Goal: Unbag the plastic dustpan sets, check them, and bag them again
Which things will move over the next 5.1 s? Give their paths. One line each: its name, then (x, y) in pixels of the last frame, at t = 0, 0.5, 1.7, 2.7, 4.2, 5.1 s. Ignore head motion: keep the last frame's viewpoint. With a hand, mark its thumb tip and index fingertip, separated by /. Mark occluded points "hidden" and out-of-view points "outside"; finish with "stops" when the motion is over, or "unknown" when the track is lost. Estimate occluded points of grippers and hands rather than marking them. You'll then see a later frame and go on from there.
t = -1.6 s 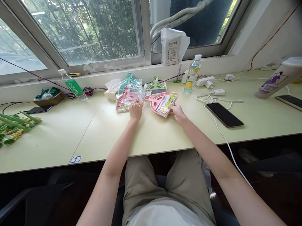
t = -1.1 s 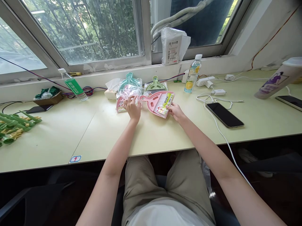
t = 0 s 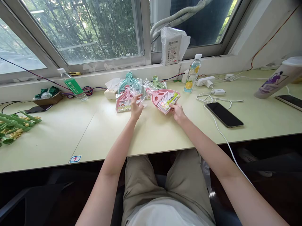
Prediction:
clear plastic bag: (142, 90) (142, 86) (146, 87) (142, 86) (155, 95) (162, 94)
left hand: (141, 105)/(143, 95) (143, 107)/(147, 93) (148, 100)/(140, 90) (140, 100)/(135, 90) (157, 103)/(157, 98) (161, 105)/(143, 93)

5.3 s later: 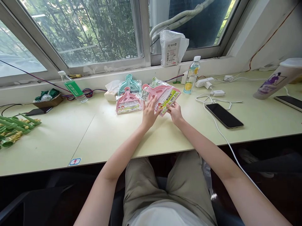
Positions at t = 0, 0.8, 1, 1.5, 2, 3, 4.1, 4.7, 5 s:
pink dustpan and brush set: (163, 98) (161, 99) (160, 99) (159, 99) (156, 101) (156, 101) (161, 97) (160, 97) (159, 97)
clear plastic bag: (161, 95) (160, 98) (159, 98) (158, 99) (155, 101) (155, 101) (161, 97) stops
left hand: (162, 109)/(158, 97) (157, 111)/(161, 110) (156, 111)/(160, 111) (156, 111)/(159, 111) (157, 109)/(158, 104) (154, 105)/(154, 96) (159, 106)/(156, 100) (159, 108)/(156, 103) (156, 108)/(153, 102)
right hand: (165, 103)/(168, 101) (163, 105)/(165, 103) (163, 106)/(165, 103) (162, 106)/(164, 103) (159, 108)/(160, 104) (159, 107)/(160, 104) (165, 104)/(167, 102) (163, 105)/(165, 103) (165, 103)/(163, 104)

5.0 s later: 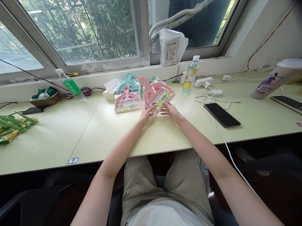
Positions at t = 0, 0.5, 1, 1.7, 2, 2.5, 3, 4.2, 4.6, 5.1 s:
pink dustpan and brush set: (158, 96) (158, 96) (146, 98) (153, 101) (155, 102) (154, 101) (154, 104) (159, 99) (158, 95) (153, 92)
clear plastic bag: (158, 97) (158, 96) (147, 99) (154, 102) (155, 103) (154, 102) (154, 105) (159, 100) (158, 96) (154, 93)
left hand: (155, 107)/(152, 101) (154, 106)/(151, 100) (141, 104)/(142, 102) (147, 107)/(148, 106) (150, 111)/(149, 108) (150, 115)/(150, 110) (151, 116)/(151, 110) (148, 107)/(144, 99) (123, 106)/(115, 103) (124, 107)/(117, 104)
right hand: (164, 102)/(162, 104) (165, 103)/(162, 106) (172, 104)/(168, 96) (168, 100)/(167, 101) (170, 99)/(168, 101) (169, 100)/(166, 99) (167, 106)/(166, 100) (165, 107)/(173, 98) (164, 102)/(171, 95) (160, 98)/(165, 91)

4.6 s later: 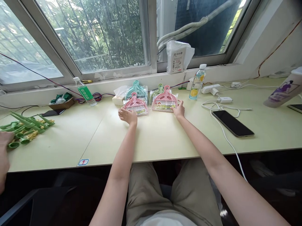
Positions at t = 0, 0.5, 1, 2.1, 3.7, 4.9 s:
pink dustpan and brush set: (166, 100) (160, 98) (160, 96) stops
clear plastic bag: (166, 102) (160, 99) (161, 96) (163, 94) stops
pink dustpan: (135, 105) (136, 105) (144, 110) (152, 104) (152, 110) (158, 113)
pink brush with white bristles: (135, 106) (136, 106) (144, 110) (152, 104) (153, 109) (159, 112)
clear plastic bag: (136, 107) (137, 106) (145, 111) (152, 105) (150, 110) (146, 114)
colorful paper label card: (139, 112) (140, 111) (148, 115) (155, 110) (160, 114) (167, 115)
left hand: (131, 111)/(124, 107) (132, 112)/(125, 109) (135, 111)/(135, 112) (147, 110)/(147, 106) (136, 105)/(139, 106) (137, 108)/(135, 108)
right hand: (172, 108)/(179, 101) (167, 103)/(172, 97) (169, 101)/(173, 96) (154, 114)/(152, 116) (157, 111)/(162, 107) (163, 112)/(165, 108)

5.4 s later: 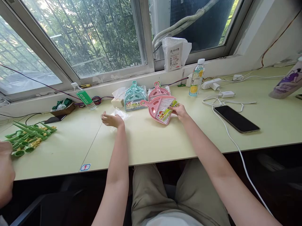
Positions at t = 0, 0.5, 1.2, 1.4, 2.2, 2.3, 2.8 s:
pink dustpan: (160, 109) (159, 109) (159, 113) (158, 115) (161, 118) stops
pink brush with white bristles: (160, 108) (159, 109) (158, 112) (158, 114) (159, 119) (160, 119) (162, 119)
colorful paper label card: (168, 111) (167, 111) (190, 99) (204, 101) (205, 109) stops
left hand: (116, 115)/(108, 111) (136, 112)/(135, 114) (150, 112)/(150, 109) (151, 113)/(150, 110) (151, 111)/(153, 111) stops
right hand: (167, 107)/(171, 104) (166, 107)/(169, 104) (193, 99)/(185, 100) (207, 100)/(198, 99) (158, 111)/(158, 112) (158, 111)/(159, 111) (161, 110)/(161, 113)

